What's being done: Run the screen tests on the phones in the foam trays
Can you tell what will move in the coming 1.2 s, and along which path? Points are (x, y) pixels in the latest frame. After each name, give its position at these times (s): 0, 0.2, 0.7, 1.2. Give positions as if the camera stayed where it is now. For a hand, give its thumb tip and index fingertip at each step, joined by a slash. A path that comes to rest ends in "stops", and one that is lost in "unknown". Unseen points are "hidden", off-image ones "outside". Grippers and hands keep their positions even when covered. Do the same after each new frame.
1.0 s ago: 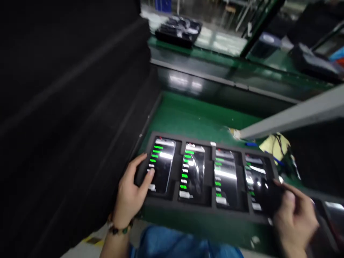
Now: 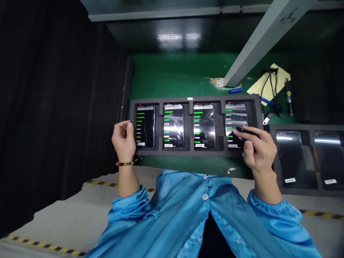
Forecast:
left hand: (131, 124)/(130, 124) (131, 124)/(131, 123) (135, 135)/(131, 123) (140, 138)/(131, 123)
right hand: (245, 142)/(236, 135) (227, 149)/(218, 141) (186, 150)/(178, 142) (263, 141)/(264, 127)

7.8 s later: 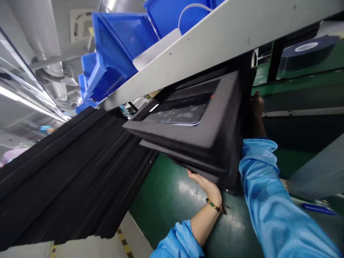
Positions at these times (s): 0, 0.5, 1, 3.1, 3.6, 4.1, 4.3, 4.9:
stack of black foam trays: hidden (226, 125) (237, 113) (221, 134) stops
blue-edged smartphone: hidden hidden hidden outside (180, 247) (192, 245) (193, 244) (194, 230)

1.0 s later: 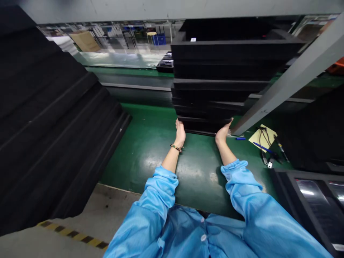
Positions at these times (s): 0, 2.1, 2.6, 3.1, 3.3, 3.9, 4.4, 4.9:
stack of black foam trays: (218, 82) (215, 92) stops
black foam tray with four rectangular slots: (320, 208) (220, 204) (213, 183) (220, 182) (224, 182) (225, 187) stops
blue-edged smartphone: hidden (174, 181) (181, 174) (186, 173) (187, 172) (182, 169) (180, 171) (186, 178)
smartphone with white label: hidden (202, 194) (202, 179) (206, 177) stops
smartphone with white label: hidden (239, 210) (228, 184) (238, 184) (240, 184) (241, 191) stops
smartphone with white label: hidden (314, 248) (261, 190) (269, 190) (274, 192) (268, 188) (270, 189) (276, 197)
right hand: (231, 120)/(222, 111) outside/(321, 224) (273, 185)/(270, 173) (280, 184)/(279, 171) (279, 184)/(278, 171) (264, 193)/(272, 183) (274, 191)/(277, 180) (258, 200)/(260, 186)

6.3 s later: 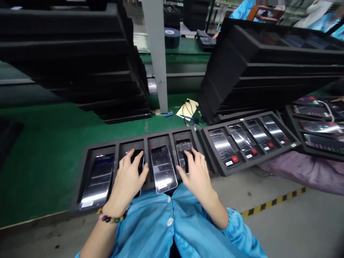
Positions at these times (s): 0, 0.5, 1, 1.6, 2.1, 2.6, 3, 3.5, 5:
blue-edged smartphone: (98, 181) (98, 181) (98, 181) (104, 173) (102, 175) (99, 176) (99, 178) (97, 181) (101, 178)
smartphone with white label: (163, 168) (163, 168) (163, 168) (162, 166) (160, 166) (160, 167) (156, 167) stops
left hand: (145, 163)/(141, 152) (142, 162)/(138, 151) (144, 162)/(140, 152) (109, 173)/(106, 162) (110, 172)/(108, 162) (110, 172)/(107, 164) (110, 172)/(108, 164) (90, 187)/(91, 177) (110, 172)/(109, 162)
right hand: (181, 165)/(186, 151) (182, 165)/(189, 151) (183, 165)/(189, 158) (153, 180)/(164, 162) (156, 174)/(165, 159) (155, 173)/(165, 159) (182, 169)/(189, 155) (194, 174)/(191, 165) (188, 160)/(187, 147)

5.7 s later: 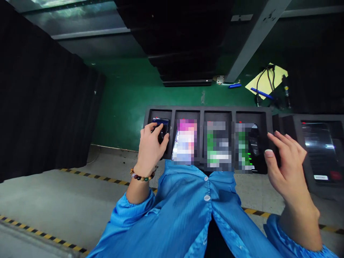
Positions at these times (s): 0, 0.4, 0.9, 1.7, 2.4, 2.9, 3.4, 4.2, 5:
short black cable bundle: (266, 85) (266, 85) (266, 85) (266, 85) (267, 81) (302, 113) outside (311, 190) (269, 186)
left hand: (165, 134)/(163, 124) (153, 142)/(153, 132) (152, 143)/(157, 136) (179, 145)/(181, 130) (158, 149)/(160, 134) (227, 167)/(245, 159) (243, 159)/(259, 153) (236, 155)/(252, 144) (256, 135)/(260, 123)
right hand: (266, 153)/(268, 134) (263, 156)/(265, 136) (262, 157)/(263, 137) (270, 155)/(267, 140) (255, 73)/(281, 70) unknown

